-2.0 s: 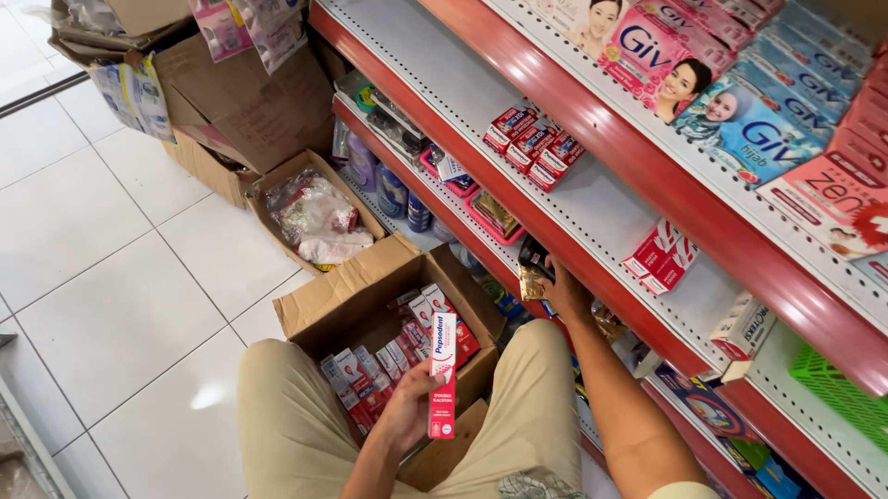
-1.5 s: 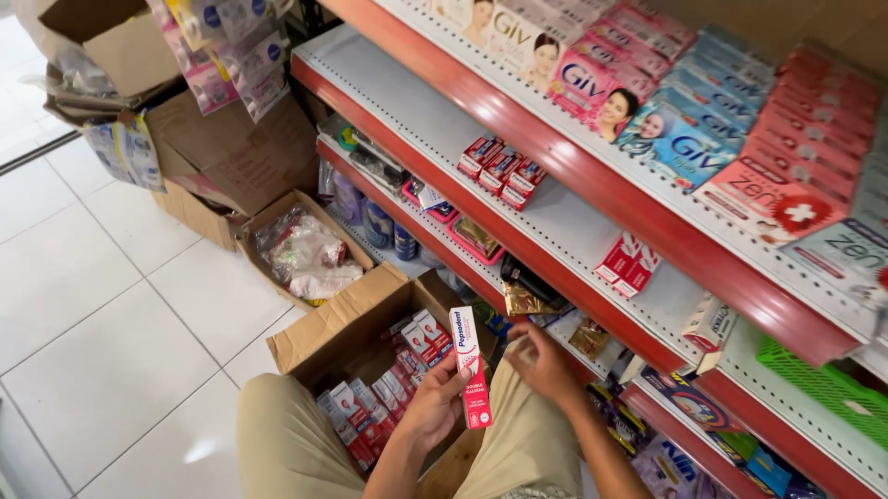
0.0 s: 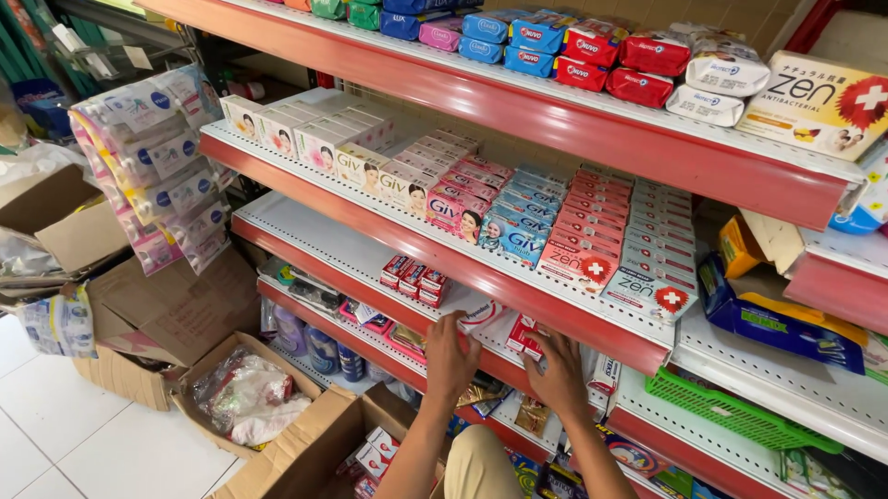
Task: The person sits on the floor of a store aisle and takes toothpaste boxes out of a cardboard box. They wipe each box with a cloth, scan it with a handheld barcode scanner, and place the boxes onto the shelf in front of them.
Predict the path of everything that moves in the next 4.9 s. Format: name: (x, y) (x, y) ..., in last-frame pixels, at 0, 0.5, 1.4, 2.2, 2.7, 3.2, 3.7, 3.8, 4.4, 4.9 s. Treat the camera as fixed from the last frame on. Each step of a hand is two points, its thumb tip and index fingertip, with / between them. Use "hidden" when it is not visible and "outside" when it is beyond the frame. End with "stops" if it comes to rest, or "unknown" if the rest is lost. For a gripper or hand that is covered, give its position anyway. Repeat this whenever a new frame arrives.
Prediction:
red and white Pepsodent toothpaste box: (480, 316) (489, 328) (507, 328) (506, 317) (494, 316) stops
left hand: (473, 339)/(463, 312) (479, 287)/(453, 273) (513, 343)/(506, 318) (498, 342)/(515, 330) (397, 380)/(395, 354) (234, 495)/(232, 486) outside outside outside/(235, 496) (231, 484)/(237, 477)
right hand: (523, 356)/(529, 333) (522, 359)/(528, 336) (523, 358)/(528, 337) (525, 355)/(534, 341) (501, 377)/(512, 364) (383, 490)/(380, 483) outside/(348, 490) (362, 495)/(354, 491) (359, 496)/(354, 488) (364, 478)/(362, 462)

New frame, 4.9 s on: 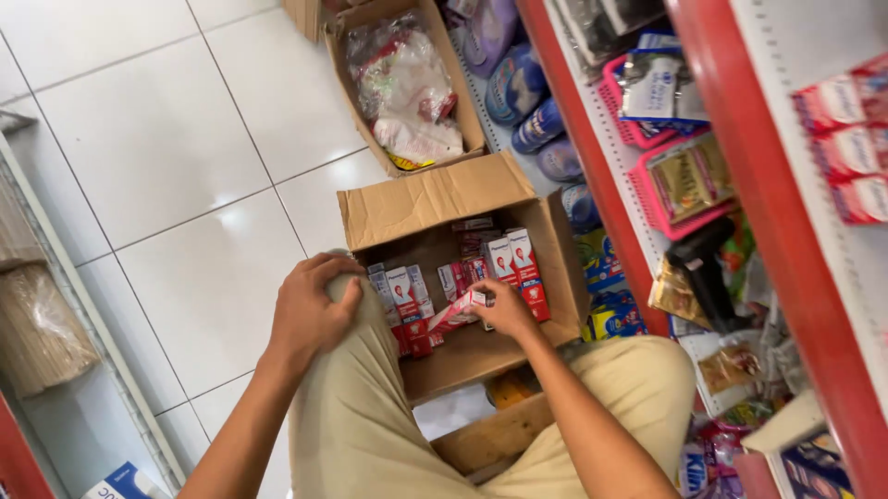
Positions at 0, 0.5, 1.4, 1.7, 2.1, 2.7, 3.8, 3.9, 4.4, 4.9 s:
red and white Pepsodent toothpaste box: (458, 310) (503, 412) (551, 448) (559, 447) (570, 459) (612, 465) (579, 357) (579, 353) (572, 342) (554, 350)
green checked cloth: outside outside (651, 436) outside (630, 479) outside outside stops
black handheld barcode scanner: (705, 269) (705, 269) (705, 269) (705, 269) (705, 269) (705, 269) (705, 269) (705, 269) (658, 269) outside
left hand: (353, 282)/(359, 271) (496, 369)/(541, 410) (547, 410)/(573, 447) (542, 407)/(586, 425) (561, 415)/(594, 419) (519, 416)/(613, 415) (575, 355)/(580, 349) (573, 348)/(581, 340) (568, 341)/(572, 322) (542, 345)/(559, 341)
right hand: (466, 308)/(469, 289) (565, 415)/(583, 345) (648, 407)/(679, 390) outside/(596, 491) (601, 471)/(640, 460) outside (650, 470)/(678, 452) (660, 378)/(694, 364) (648, 278)/(685, 254) outside/(653, 474)

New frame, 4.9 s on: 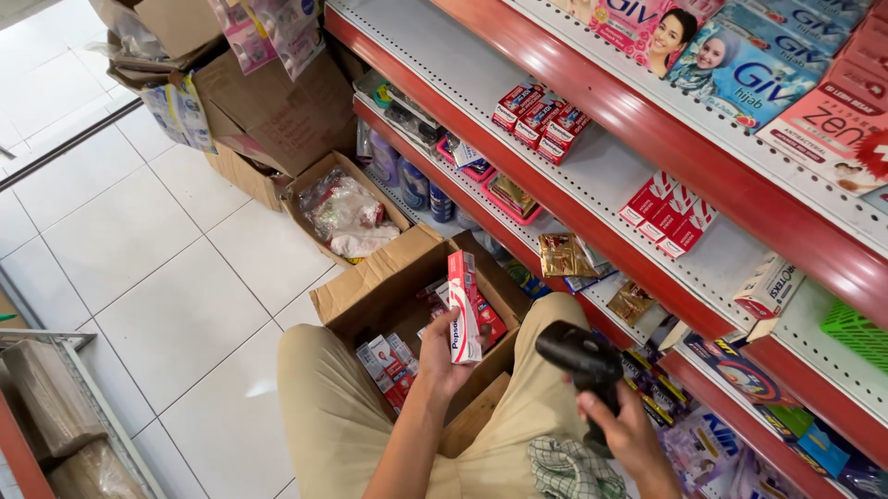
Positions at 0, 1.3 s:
red and white Pepsodent toothpaste box: (463, 308) (458, 359)
black handheld barcode scanner: (586, 369) (535, 389)
left hand: (451, 305)/(467, 302) (460, 366)/(468, 356)
right hand: (582, 396)/(574, 373) (538, 415)/(546, 380)

